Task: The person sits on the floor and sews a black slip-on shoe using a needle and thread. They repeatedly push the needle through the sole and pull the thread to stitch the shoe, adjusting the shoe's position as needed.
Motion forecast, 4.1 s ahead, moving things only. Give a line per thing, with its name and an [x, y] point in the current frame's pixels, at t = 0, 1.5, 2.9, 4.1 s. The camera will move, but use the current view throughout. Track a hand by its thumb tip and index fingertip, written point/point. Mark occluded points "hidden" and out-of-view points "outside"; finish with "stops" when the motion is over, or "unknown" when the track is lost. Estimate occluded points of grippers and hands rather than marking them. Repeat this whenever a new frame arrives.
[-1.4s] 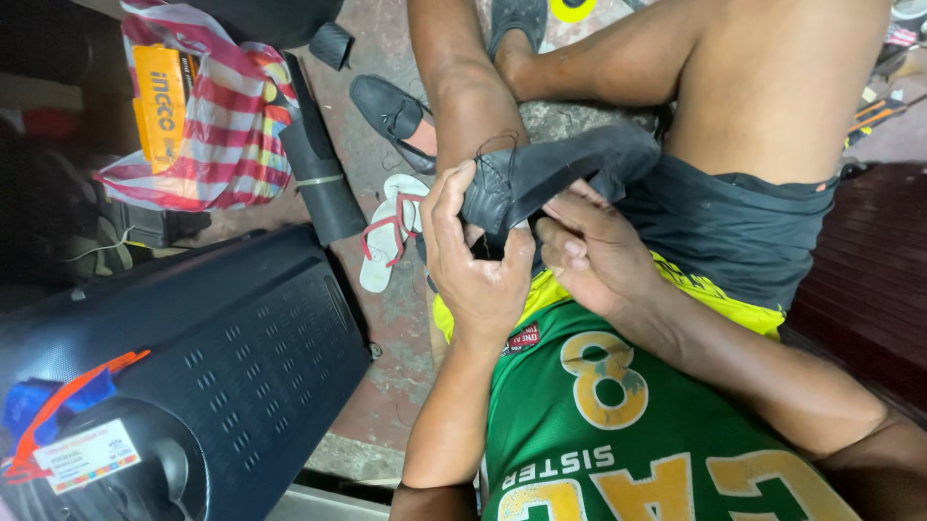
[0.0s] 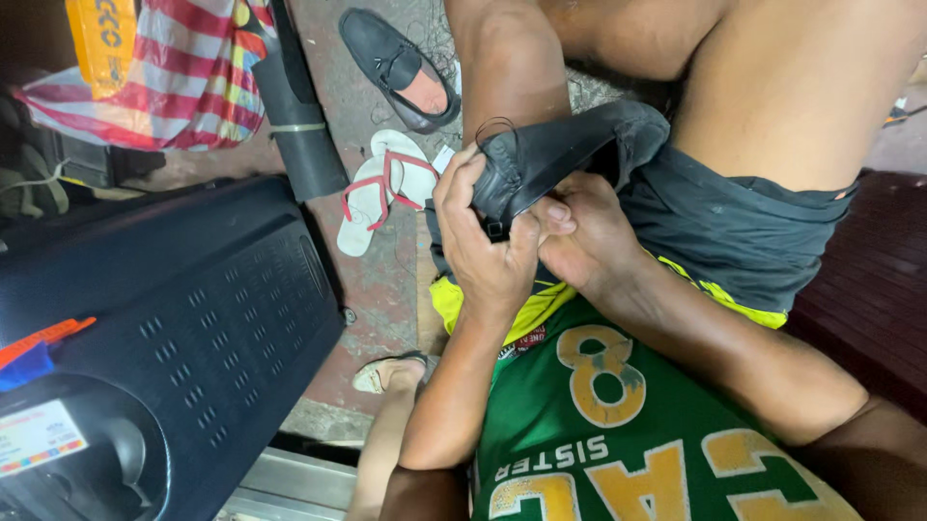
black slip-on shoe: [565, 155] [554, 173] stops
sewing needle with black thread: hidden [576, 224] [547, 218] hidden
left hand: [527, 205]/[471, 162] [502, 219]/[440, 164] [474, 235]/[469, 194] [473, 225]/[429, 186]
right hand: [540, 195]/[530, 180] [585, 251]/[583, 259] [563, 223]/[557, 228] [599, 231]/[592, 239]

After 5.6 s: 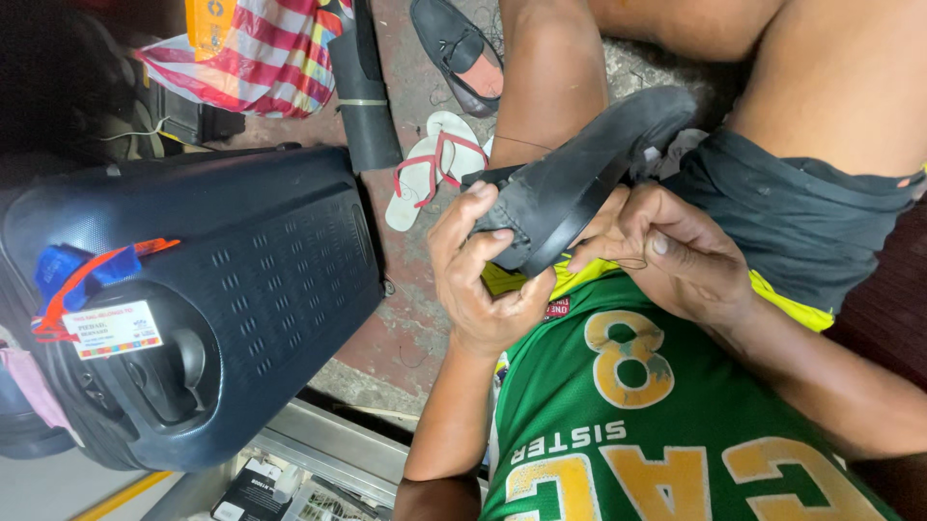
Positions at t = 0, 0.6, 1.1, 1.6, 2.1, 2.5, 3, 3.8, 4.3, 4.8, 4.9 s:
black slip-on shoe: [582, 177] [583, 176] [590, 173] [602, 162] [598, 163] [614, 172] [663, 156] [659, 133] [660, 124] [672, 119] [674, 118]
left hand: [535, 242]/[498, 231] [535, 252]/[512, 260] [543, 252]/[492, 204] [552, 257]/[491, 206] [557, 254]/[498, 202] [566, 267]/[512, 219] [561, 272]/[526, 238] [561, 243]/[525, 207] [575, 236]/[539, 196] [585, 223]/[549, 184] [586, 220]/[550, 181]
right hand: [652, 236]/[636, 247] [652, 241]/[630, 249] [651, 237]/[636, 246] [624, 252]/[620, 258] [593, 222]/[583, 229] [579, 240]/[581, 261] [602, 260]/[586, 255] [581, 228]/[572, 234] [592, 219]/[581, 199] [591, 209]/[587, 200] [589, 207]/[585, 199]

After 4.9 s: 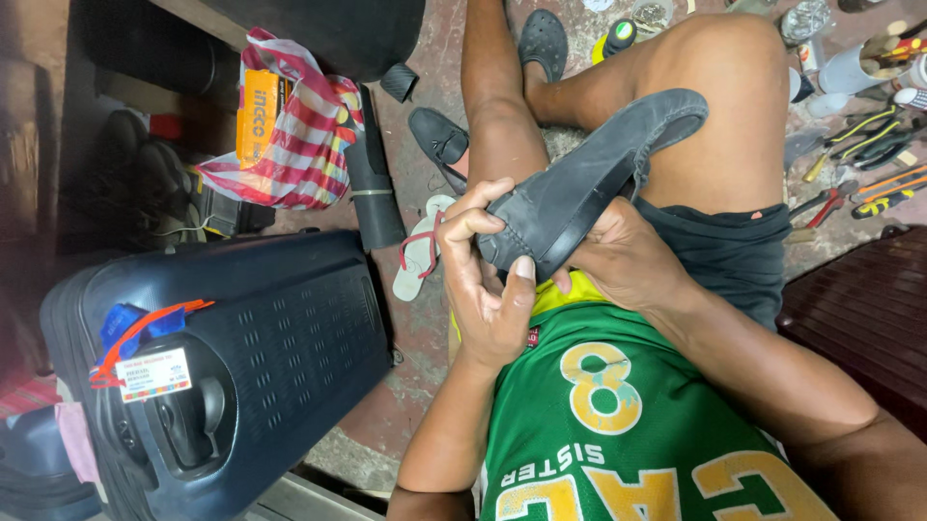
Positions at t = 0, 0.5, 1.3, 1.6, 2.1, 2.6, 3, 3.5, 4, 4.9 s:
right hand: [543, 253]/[538, 247] [540, 250]/[536, 249] [541, 244]/[537, 246] [540, 236]/[531, 231] [538, 235]/[528, 227] [542, 238]/[528, 232] [543, 233]/[534, 226] [551, 235]/[537, 228] stops

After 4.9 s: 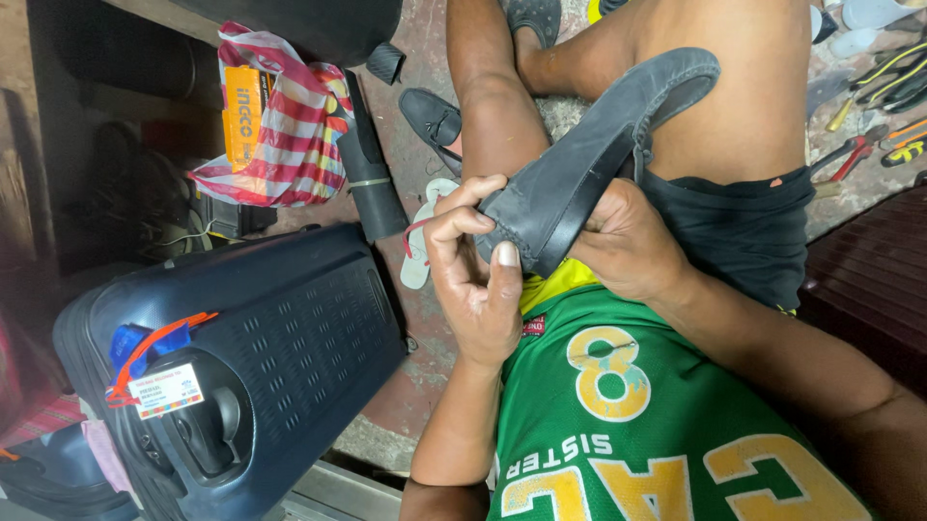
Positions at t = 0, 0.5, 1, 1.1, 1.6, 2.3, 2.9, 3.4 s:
black slip-on shoe: [591, 159] [592, 159] [581, 155] [573, 167] [521, 222] [545, 227] [547, 224] [539, 226]
sewing needle with black thread: hidden hidden hidden hidden [519, 227] [638, 187] [594, 215] [564, 235]
left hand: [512, 246]/[487, 231] [522, 265]/[493, 225] [549, 250]/[473, 197] [547, 251]/[474, 193] [549, 261]/[504, 189] [523, 277]/[502, 203] [524, 262]/[514, 195] [550, 267]/[523, 190]
right hand: [542, 231]/[527, 222] [544, 231]/[529, 219] [620, 293]/[609, 238] [636, 281]/[629, 240] [544, 226]/[539, 208] [754, 95]/[746, 128] [782, 162]/[759, 165] [601, 235]/[592, 220]

